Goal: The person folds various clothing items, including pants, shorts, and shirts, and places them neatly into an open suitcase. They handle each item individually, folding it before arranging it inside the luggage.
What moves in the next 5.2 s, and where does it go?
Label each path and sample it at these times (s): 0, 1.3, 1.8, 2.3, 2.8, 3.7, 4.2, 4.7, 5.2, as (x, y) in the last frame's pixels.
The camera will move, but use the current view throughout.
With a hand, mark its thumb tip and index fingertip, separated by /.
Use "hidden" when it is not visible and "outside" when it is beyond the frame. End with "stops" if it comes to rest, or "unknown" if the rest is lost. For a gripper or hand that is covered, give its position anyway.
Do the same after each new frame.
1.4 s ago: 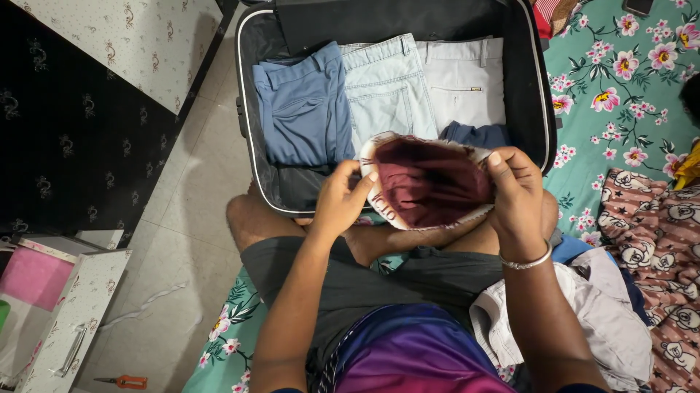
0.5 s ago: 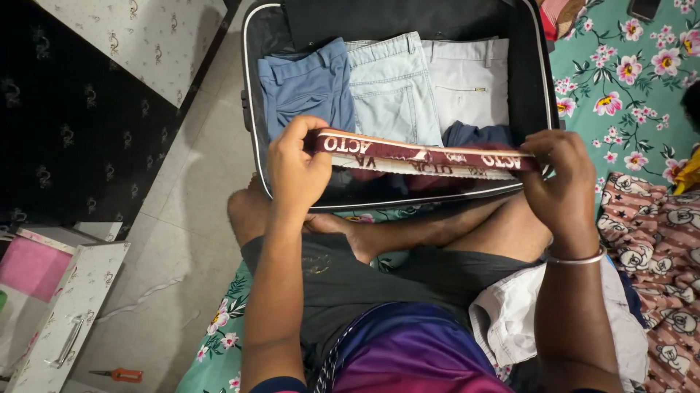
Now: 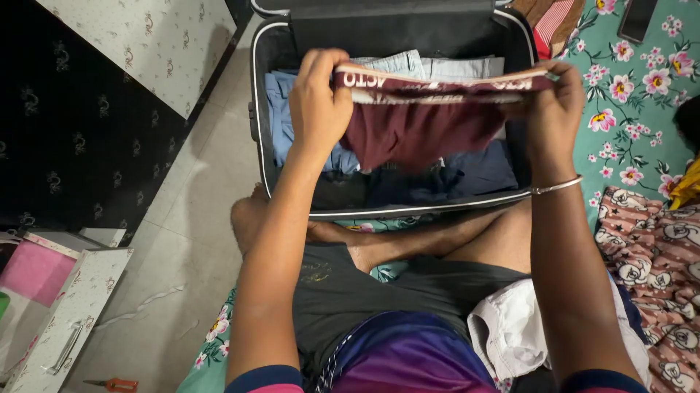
maroon boxer briefs: (429, 118) (382, 122) (383, 121) (380, 117) (380, 116) (379, 119) (364, 120) (412, 126) (463, 28)
left hand: (340, 79)/(345, 59) (333, 172)/(336, 166) (363, 179)/(357, 162) (401, 169)/(396, 146) (391, 150)/(388, 146) (409, 169)/(404, 143) (408, 147)/(409, 135) (403, 103)/(401, 90) (407, 14)/outside
right hand: (540, 75)/(541, 68) (449, 152)/(442, 146) (449, 137)/(446, 135) (446, 133)/(449, 132) (449, 134)/(447, 132) (440, 137)/(440, 140) (404, 161)/(409, 138) (459, 126)/(459, 124) (561, 44)/(559, 30)

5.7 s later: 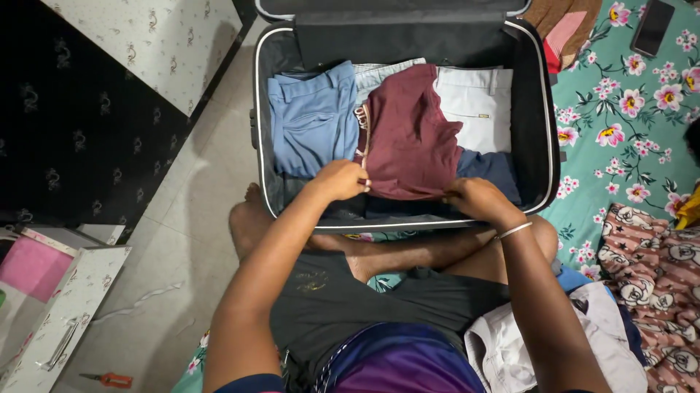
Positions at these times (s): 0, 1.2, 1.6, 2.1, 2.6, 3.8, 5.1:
maroon boxer briefs: (408, 136) (408, 133) (407, 130) (408, 131) (411, 130) (399, 148) (416, 141)
left hand: (366, 189)/(365, 185) (371, 149)/(360, 149) (369, 155)/(357, 150) (376, 156)/(369, 151) (366, 129)/(364, 119) (346, 158)/(339, 160) (351, 152)/(349, 148)
right hand: (448, 200)/(446, 192) (456, 151)/(463, 150) (454, 152)/(459, 150) (454, 151)/(459, 149) (461, 146)/(467, 146) (447, 141)/(451, 138) (484, 124)/(483, 119)

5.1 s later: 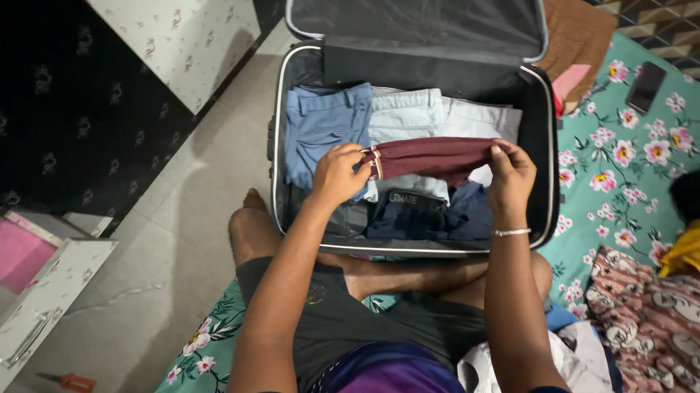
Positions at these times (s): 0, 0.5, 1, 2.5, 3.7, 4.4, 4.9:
maroon boxer briefs: (431, 159) (441, 183) (447, 148) (419, 177) (416, 177) (418, 175) (392, 173)
left hand: (368, 164)/(365, 160) (367, 157)/(363, 157) (375, 162)/(369, 154) (371, 175)/(363, 165) (374, 179)/(362, 163) (373, 180)/(363, 163) (369, 175)/(362, 161)
right hand: (497, 149)/(496, 144) (511, 148)/(514, 142) (516, 159)/(523, 154) (453, 170)/(469, 160) (448, 174)/(474, 159) (451, 168)/(473, 141) (385, 187)/(388, 163)

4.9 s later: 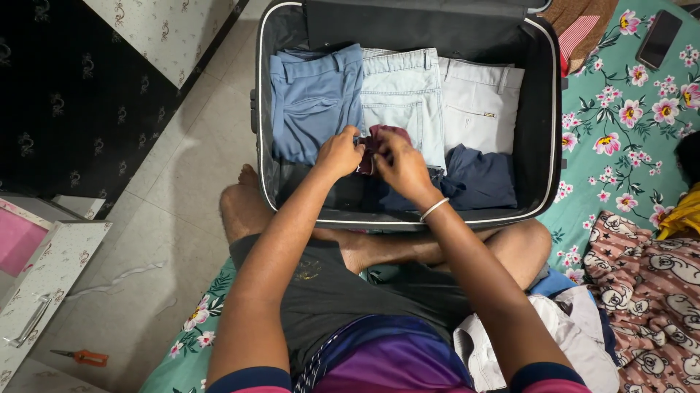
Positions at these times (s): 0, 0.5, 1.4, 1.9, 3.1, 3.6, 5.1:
maroon boxer briefs: (385, 143) (384, 146) (379, 139) (389, 152) (345, 186) (356, 190) (356, 190)
left hand: (362, 146)/(355, 132) (365, 147)/(365, 138) (367, 133)/(370, 130) (337, 96)/(340, 109) (349, 100)/(350, 112) (356, 110)/(352, 121) (386, 160)/(374, 150)
right hand: (377, 157)/(380, 132) (377, 180)/(373, 173) (380, 174)/(397, 129) (396, 160)/(390, 145) (347, 181)/(344, 167) (397, 180)/(403, 177) (543, 266)/(550, 273)

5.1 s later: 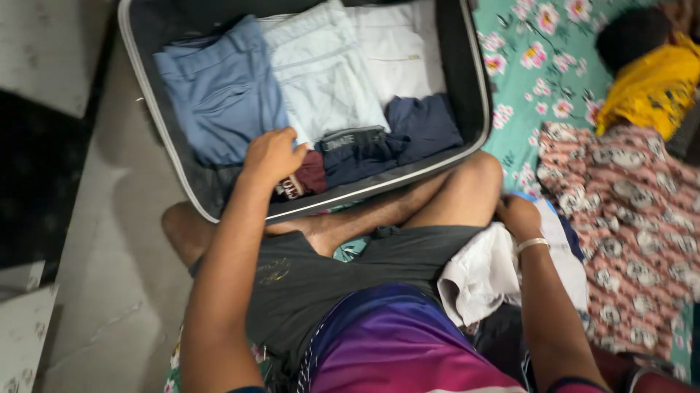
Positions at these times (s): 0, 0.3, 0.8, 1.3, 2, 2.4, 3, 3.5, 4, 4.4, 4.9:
grey drawstring shorts: hidden (526, 205) (573, 153) (377, 147) (389, 172) (383, 159) (345, 171) (373, 165) (357, 183) (356, 169) (439, 177)
left hand: (306, 146)/(292, 139) (297, 149)/(283, 146) (291, 146)/(279, 140) (286, 139)/(278, 130) (287, 139)/(276, 133) (283, 133)/(274, 127) (291, 138)/(282, 129) (311, 153)/(298, 112) (357, 185)/(360, 146) (369, 173)/(360, 154) (330, 167)/(319, 147)
right hand: (495, 198)/(503, 202) (557, 178)/(557, 185) outside/(699, 148) (411, 127)/(411, 106) (451, 183)/(454, 179) (454, 125)/(439, 128) (376, 206)/(373, 179) (424, 164)/(417, 158) (410, 219)/(392, 211) (395, 189)/(414, 140) (537, 153)/(538, 145)

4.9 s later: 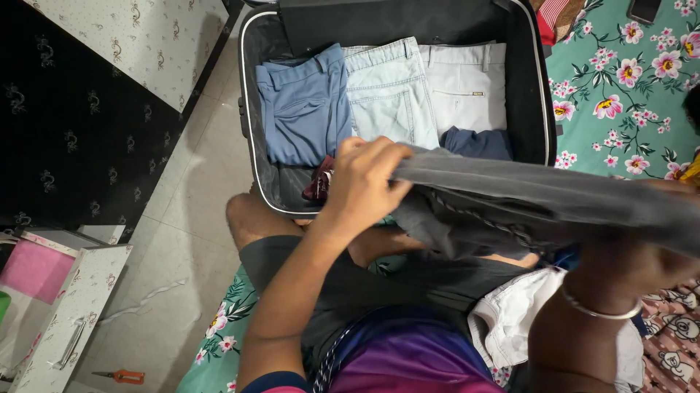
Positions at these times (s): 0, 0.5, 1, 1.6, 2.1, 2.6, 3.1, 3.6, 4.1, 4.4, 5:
grey drawstring shorts: (514, 204) (505, 190) (484, 174) (418, 125) (403, 136) (405, 128) (405, 127) (401, 127) (399, 129) stops
left hand: (410, 176)/(406, 156) (341, 158)/(324, 145) (305, 146)/(296, 146) (306, 78)/(288, 62) (362, 177)/(351, 167) (349, 190)/(352, 179) (350, 153)/(351, 154) (329, 128)/(320, 126) (326, 140)/(319, 135) (327, 144)/(319, 138) (323, 138)/(322, 133)
right hand: (623, 201)/(625, 193) (672, 198)/(676, 181) (652, 146)/(673, 131) (515, 61)/(539, 49) (467, 216)/(473, 186) (502, 173)/(500, 172) (503, 157)/(503, 154) (486, 140)/(488, 141) (475, 139)/(483, 126) (462, 148)/(474, 134) (460, 149)/(472, 136)

